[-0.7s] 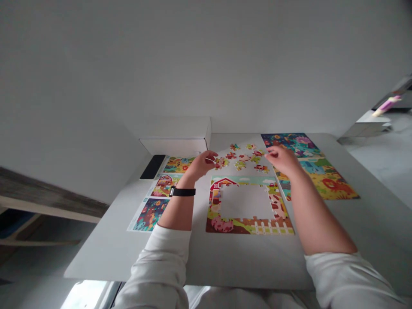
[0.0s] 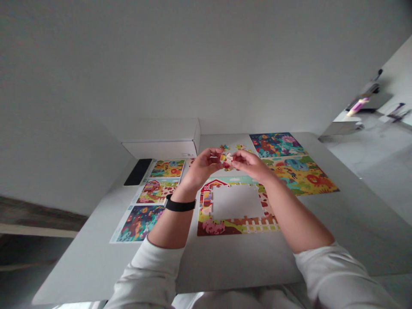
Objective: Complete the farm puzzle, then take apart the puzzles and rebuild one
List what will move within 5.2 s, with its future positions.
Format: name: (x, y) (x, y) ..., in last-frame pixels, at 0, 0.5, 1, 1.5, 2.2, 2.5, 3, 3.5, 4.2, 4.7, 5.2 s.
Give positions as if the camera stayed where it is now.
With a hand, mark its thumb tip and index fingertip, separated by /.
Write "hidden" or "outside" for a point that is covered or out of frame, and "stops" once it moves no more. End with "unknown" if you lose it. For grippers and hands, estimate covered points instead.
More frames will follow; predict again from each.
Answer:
pink, yellow and red puzzle piece: (228, 159) (228, 160) (253, 151) (254, 162) (254, 164) (252, 162) (232, 163) (243, 198) (258, 192) (249, 200) (239, 210)
red and yellow puzzle piece: (218, 158) (221, 160) (198, 159) (199, 167) (204, 167) (206, 163) (225, 166) hidden hidden hidden hidden
left hand: (225, 165)/(221, 154) (227, 165)/(224, 157) (203, 161)/(199, 152) (202, 171)/(196, 163) (205, 170)/(204, 166) (209, 164)/(207, 161) (231, 168)/(225, 164) (230, 187)/(229, 188) (236, 203)/(235, 195) (232, 200)/(233, 192) (233, 203)/(234, 202)
right hand: (229, 163)/(230, 161) (228, 163)/(232, 164) (250, 148)/(249, 145) (254, 168)/(252, 163) (255, 171)/(252, 166) (252, 168)/(251, 162) (234, 162)/(234, 161) (243, 190)/(246, 188) (257, 185)/(259, 184) (250, 194)/(251, 193) (241, 205)/(242, 203)

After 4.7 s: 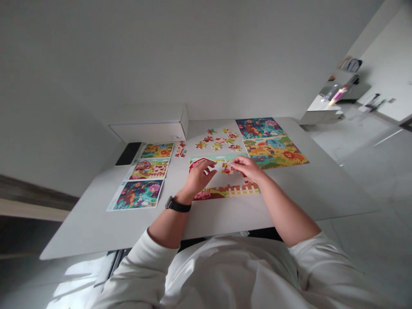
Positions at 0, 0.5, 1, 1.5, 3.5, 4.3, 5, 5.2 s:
pink, yellow and red puzzle piece: (227, 167) (220, 177) (220, 179) (223, 175) stops
multicolored farm puzzle piece: (200, 145) (200, 145) (200, 145) (200, 145) (200, 145) (202, 147) (219, 166) (218, 168)
left hand: (215, 171)/(217, 165) (216, 174)/(218, 174) (217, 176)/(217, 175) (214, 175)/(216, 171) unknown
right hand: (230, 165)/(233, 166) (223, 176)/(225, 175) (223, 175)/(224, 175) (231, 170)/(229, 168) (233, 170)/(231, 171) (235, 166)/(231, 165) (225, 170)/(222, 165) (223, 171)/(221, 166)

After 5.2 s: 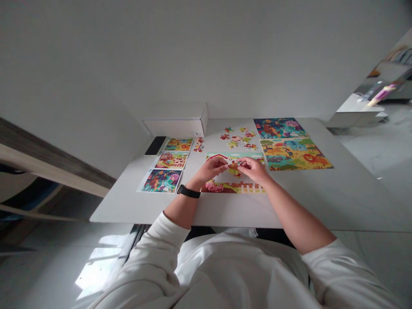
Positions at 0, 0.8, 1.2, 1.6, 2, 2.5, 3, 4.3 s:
multicolored farm puzzle piece: (233, 164) (215, 173) (216, 173) (215, 175) (215, 174) (218, 176) stops
left hand: (230, 167)/(227, 166) (215, 174)/(215, 174) (214, 174)/(214, 174) (213, 176)/(211, 173) (214, 175)/(211, 174) (211, 164)/(210, 159) (216, 179)/(214, 164) (195, 153)/(193, 141)
right hand: (237, 168)/(236, 162) (237, 170)/(234, 167) (236, 173)/(232, 169) (226, 186)/(220, 183) (224, 187)/(219, 183) (250, 163)/(246, 160) (258, 172)/(255, 165) (246, 170)/(235, 171)

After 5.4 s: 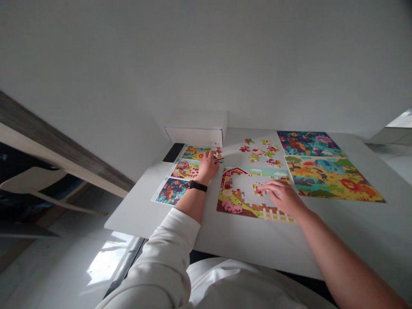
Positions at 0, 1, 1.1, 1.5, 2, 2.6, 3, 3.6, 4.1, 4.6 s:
cream and brown cow-patterned puzzle piece: (264, 154) (264, 154) (264, 154) (264, 154) (258, 151) (264, 148) (269, 165) (256, 179) (253, 175) (256, 174)
left hand: (216, 163)/(215, 153) (218, 162)/(219, 161) (218, 162)/(219, 161) (219, 163)/(219, 157) (219, 162)/(219, 153) (221, 162)/(222, 156) (222, 150)/(222, 148) (257, 183)/(252, 181) (255, 181)/(249, 181) (260, 188)/(253, 184)
right hand: (269, 189)/(259, 191) (275, 180)/(268, 178) (278, 171)/(272, 170) (264, 154)/(262, 152) (258, 155)/(255, 150) (262, 152)/(261, 146) (269, 169)/(270, 158) (259, 182)/(259, 173) stops

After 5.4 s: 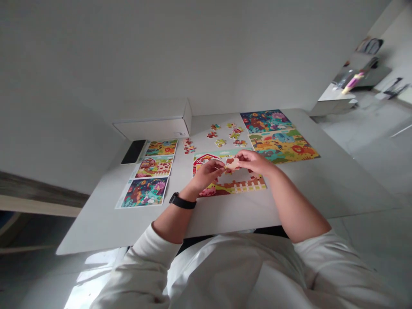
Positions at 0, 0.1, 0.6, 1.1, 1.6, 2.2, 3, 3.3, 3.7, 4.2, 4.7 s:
cream and brown cow-patterned puzzle piece: (232, 163) (239, 168) (244, 175) stops
left hand: (227, 170)/(224, 167) (227, 171)/(225, 168) (235, 187)/(243, 181) (241, 193)/(249, 182) (242, 194)/(248, 180) (245, 195)/(248, 178) (191, 161)/(191, 155) (192, 162)/(192, 156) (188, 162)/(189, 154) stops
right hand: (235, 165)/(235, 161) (242, 170)/(241, 166) (249, 177)/(247, 174) (252, 170)/(251, 168) (252, 173)/(249, 172) (252, 174)/(249, 173) (240, 166)/(238, 167) (240, 164)/(237, 165) (241, 161)/(238, 163) (246, 152)/(244, 154) (238, 123)/(236, 121)

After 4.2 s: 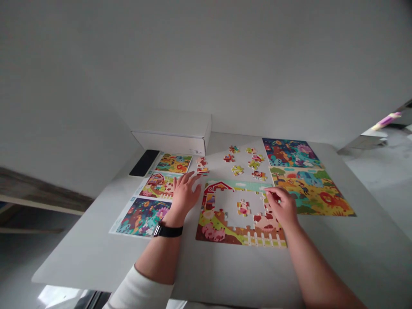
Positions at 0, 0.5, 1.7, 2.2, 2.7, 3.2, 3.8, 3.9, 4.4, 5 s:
lime green and pink puzzle piece: (252, 151) (252, 151) (258, 193) (256, 195) (248, 203) (248, 211) (247, 215) (246, 215) (246, 218) (249, 217)
left hand: (199, 184)/(201, 176) (200, 186)/(203, 178) (238, 215)/(246, 210) (237, 213)/(242, 205) (241, 210)/(243, 201) (240, 214)/(246, 207) (239, 219)/(245, 212) (239, 218)/(244, 211) (241, 223)/(248, 216) (244, 232)/(249, 227)
right hand: (269, 192)/(264, 192) (261, 150)/(258, 147) (261, 197)/(262, 188) (261, 198)/(261, 189) (253, 206)/(252, 197) (251, 215)/(253, 208) (252, 216)/(251, 214) (252, 216)/(250, 213) (258, 208)/(257, 207) (257, 214)/(256, 213)

